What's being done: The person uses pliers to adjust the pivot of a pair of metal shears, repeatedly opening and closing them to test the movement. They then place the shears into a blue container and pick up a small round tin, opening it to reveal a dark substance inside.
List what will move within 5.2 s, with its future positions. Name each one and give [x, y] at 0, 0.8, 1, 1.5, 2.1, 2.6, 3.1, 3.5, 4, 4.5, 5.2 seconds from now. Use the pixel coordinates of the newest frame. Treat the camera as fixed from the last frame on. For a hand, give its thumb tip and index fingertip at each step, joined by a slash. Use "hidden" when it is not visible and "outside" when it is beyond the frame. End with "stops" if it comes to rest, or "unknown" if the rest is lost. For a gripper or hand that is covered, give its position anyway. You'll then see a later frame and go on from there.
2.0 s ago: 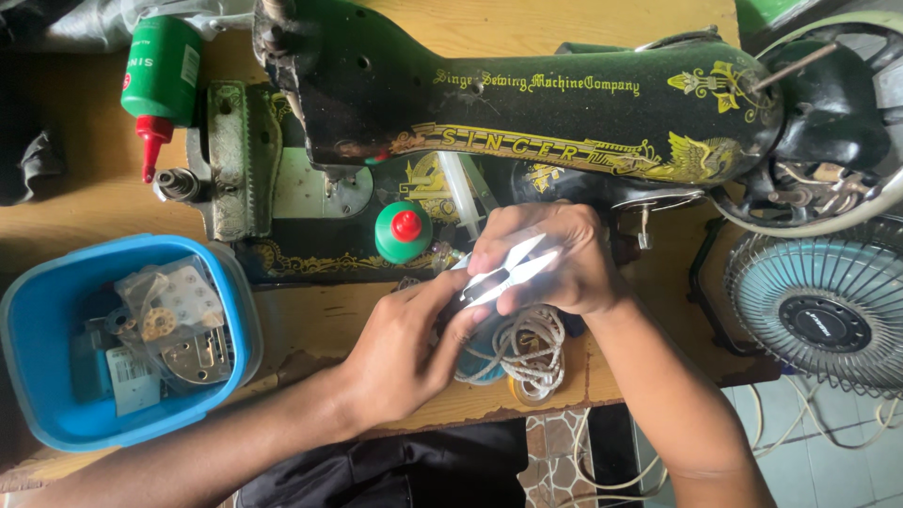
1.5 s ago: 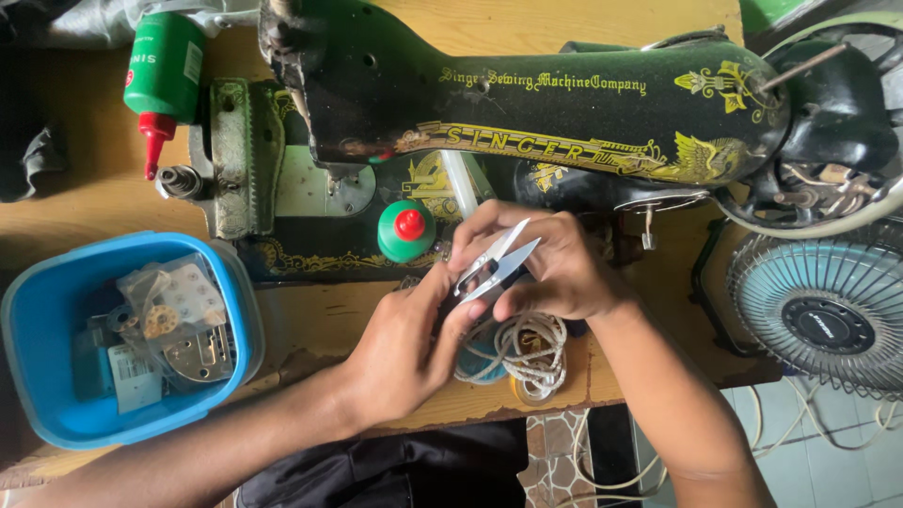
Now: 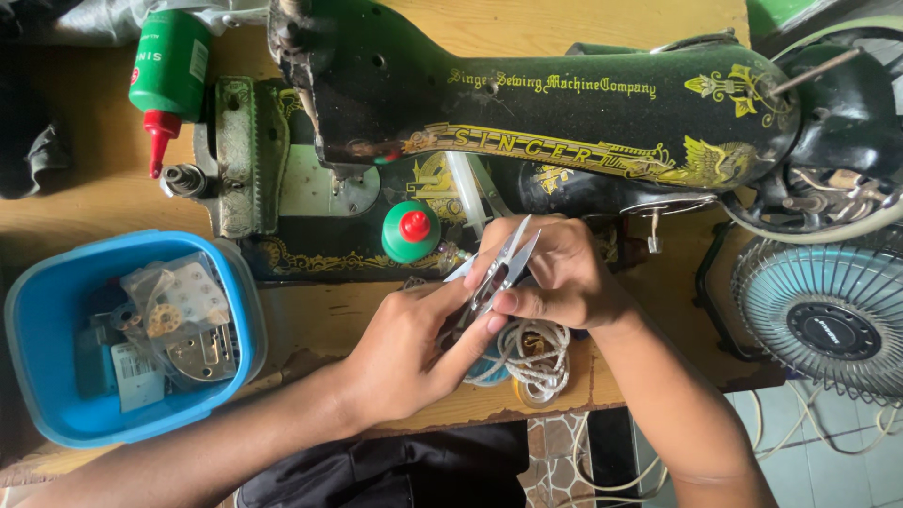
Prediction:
small metal thread shears: [495, 278] [518, 264] [519, 266] [520, 289] [489, 321] [482, 309] [477, 305] [468, 284] [463, 296] [466, 302] [461, 296]
left hand: [495, 324]/[484, 302] [502, 343]/[487, 337] [491, 321]/[483, 323] [460, 293]/[458, 303] [439, 265]/[450, 274] [443, 280]/[448, 277] [437, 279]/[446, 276] [479, 301]/[481, 297] [477, 315]/[485, 297] [481, 319]/[475, 314] [480, 306]/[468, 297]
right hand: [500, 303]/[486, 280] [533, 276]/[501, 257] [510, 298]/[485, 294] [522, 337]/[489, 293] [532, 312]/[485, 323] [511, 335]/[454, 276] [512, 352]/[485, 335] [479, 335]/[473, 307] [479, 333]/[441, 277] [480, 349]/[471, 315] [479, 335]/[474, 291]

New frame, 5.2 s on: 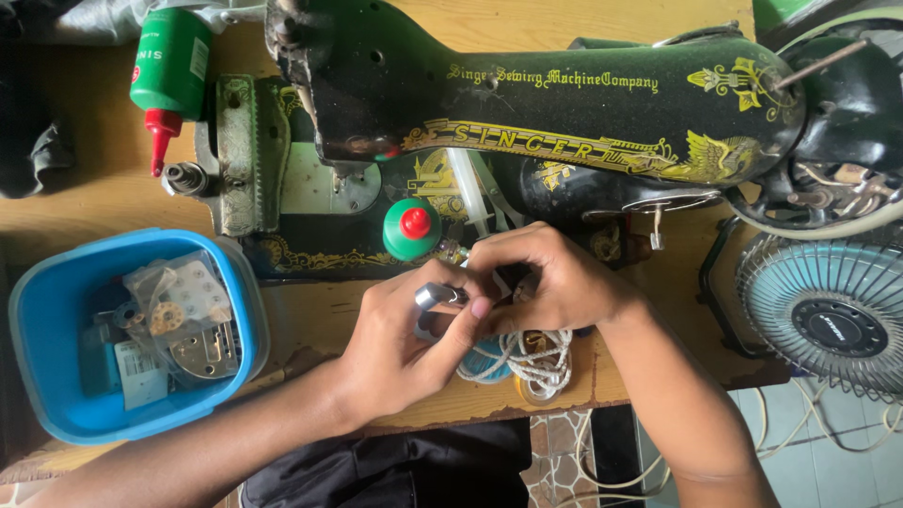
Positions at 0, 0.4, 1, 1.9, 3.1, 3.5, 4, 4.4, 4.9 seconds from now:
left hand: [481, 305]/[469, 296] [480, 307]/[473, 299] [482, 308]/[472, 300] [482, 311]/[474, 301] [484, 314]/[474, 302] [478, 301]/[466, 274] [474, 306]/[468, 270] [460, 299]/[445, 271] [454, 296]/[438, 269]
right hand: [481, 334]/[476, 290] [477, 335]/[477, 296] [477, 329]/[475, 291] [480, 328]/[481, 292] [479, 329]/[483, 294] [484, 314]/[480, 280] [484, 310]/[473, 272] [484, 296]/[473, 251] [484, 293]/[475, 249]

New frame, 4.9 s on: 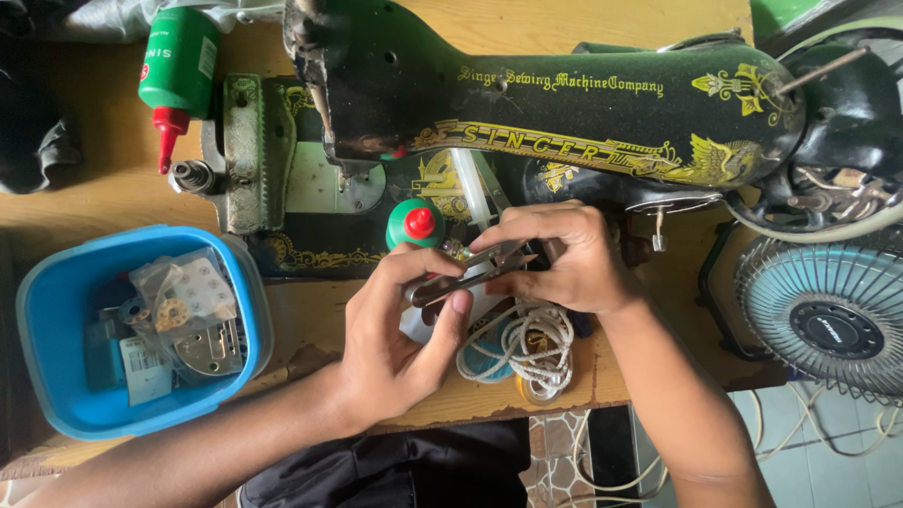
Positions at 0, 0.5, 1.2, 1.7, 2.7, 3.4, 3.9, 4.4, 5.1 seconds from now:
small metal thread shears: [476, 277] [471, 280] [464, 279] [463, 281] [460, 299] [463, 306] [472, 280] [514, 289] [498, 282]
left hand: [461, 294]/[445, 266] [468, 297]/[455, 263] [463, 303]/[452, 277] [464, 301]/[446, 268] [469, 307]/[474, 283] [476, 316]/[480, 300] [468, 290]/[436, 263] [498, 328]/[485, 297] [492, 310]/[484, 289]
right hand: [489, 292]/[481, 248] [476, 286]/[471, 242] [479, 286]/[471, 245] [480, 288]/[473, 250] [479, 297]/[465, 258] [477, 306]/[464, 272] [515, 279]/[509, 261] [543, 274]/[536, 267] [527, 299]/[506, 266]

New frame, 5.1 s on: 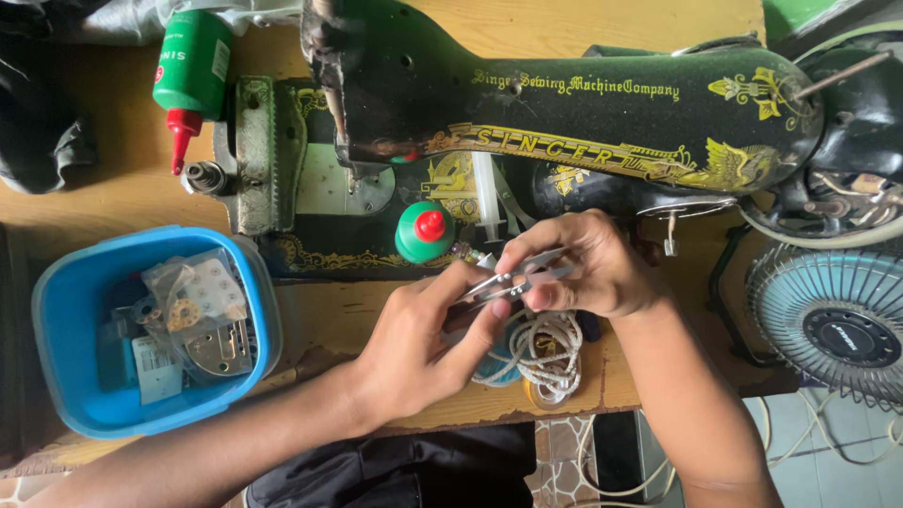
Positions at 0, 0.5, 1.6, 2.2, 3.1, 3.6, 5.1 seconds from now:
small metal thread shears: [508, 284] [506, 289] [515, 295] [507, 298] [508, 312] [504, 300] [506, 299]
left hand: [501, 312]/[494, 290] [507, 316]/[479, 317] [506, 328]/[482, 326] [503, 323]/[482, 325] [501, 342]/[483, 329] [505, 327]/[481, 324] [506, 328]/[486, 319]
right hand: [536, 301]/[516, 267] [525, 309]/[507, 278] [526, 325]/[509, 294] [517, 316]/[510, 294] [518, 341]/[506, 300] [515, 322]/[506, 299] [514, 320]/[500, 295]

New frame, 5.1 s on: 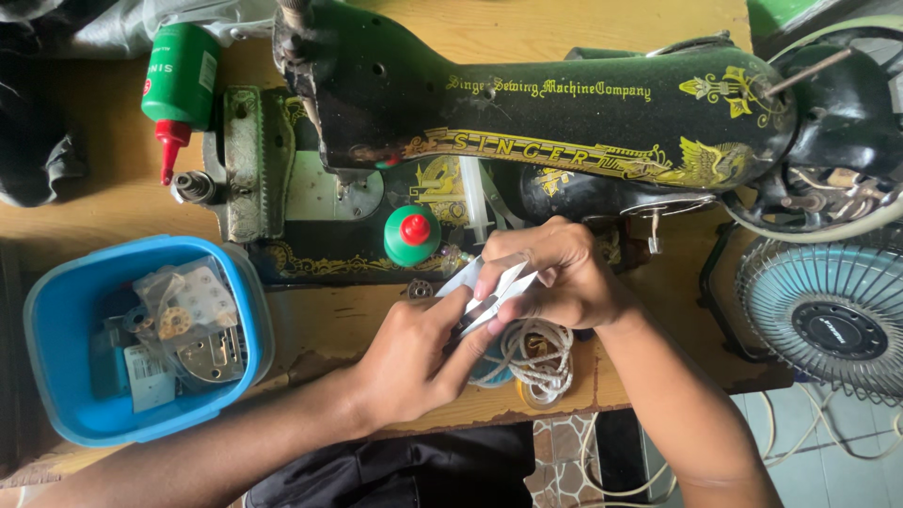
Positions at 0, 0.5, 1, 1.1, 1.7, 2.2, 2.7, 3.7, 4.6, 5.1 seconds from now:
small metal thread shears: [492, 299] [487, 296] [486, 293] [484, 292] [485, 292] [498, 315] [500, 284] [497, 289] [515, 296] [507, 301]
left hand: [494, 328]/[474, 321] [492, 327]/[481, 300] [490, 327]/[485, 287] [490, 324]/[479, 293] [490, 325]/[480, 301] [491, 344]/[481, 325] [487, 319]/[483, 300] [486, 315]/[470, 327] [483, 320]/[461, 339] [499, 343]/[471, 343]
right hand: [499, 320]/[486, 296] [497, 318]/[476, 284] [499, 311]/[471, 289] [492, 306]/[469, 288] [497, 303]/[469, 289] [472, 336]/[448, 305] [490, 293]/[481, 286] [526, 308]/[495, 275] [554, 315]/[519, 282] [542, 312]/[513, 281]

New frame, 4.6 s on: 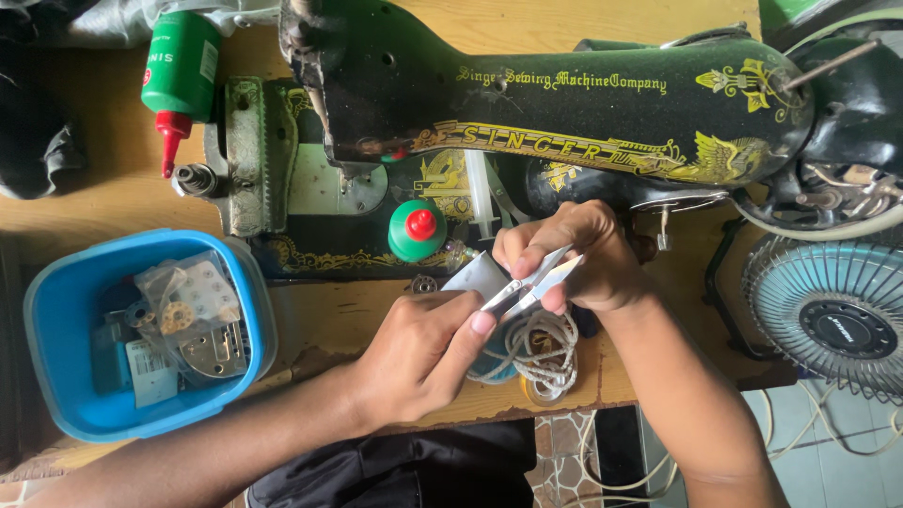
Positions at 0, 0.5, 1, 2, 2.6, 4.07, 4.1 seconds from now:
small metal thread shears: [521, 292] [513, 298] [511, 299] [472, 344] [427, 358] [201, 370] [200, 372]
left hand: [488, 316]/[465, 336] [504, 340]/[475, 340] [500, 344]/[472, 340] [471, 362]/[440, 358] [409, 395]/[387, 397] [181, 413]/[144, 385] [182, 415]/[145, 386]
right hand: [561, 312]/[526, 278] [549, 309]/[519, 277] [547, 314]/[519, 280] [531, 363]/[501, 320] [490, 343]/[479, 330] [321, 390]/[317, 378] [318, 392]/[314, 382]

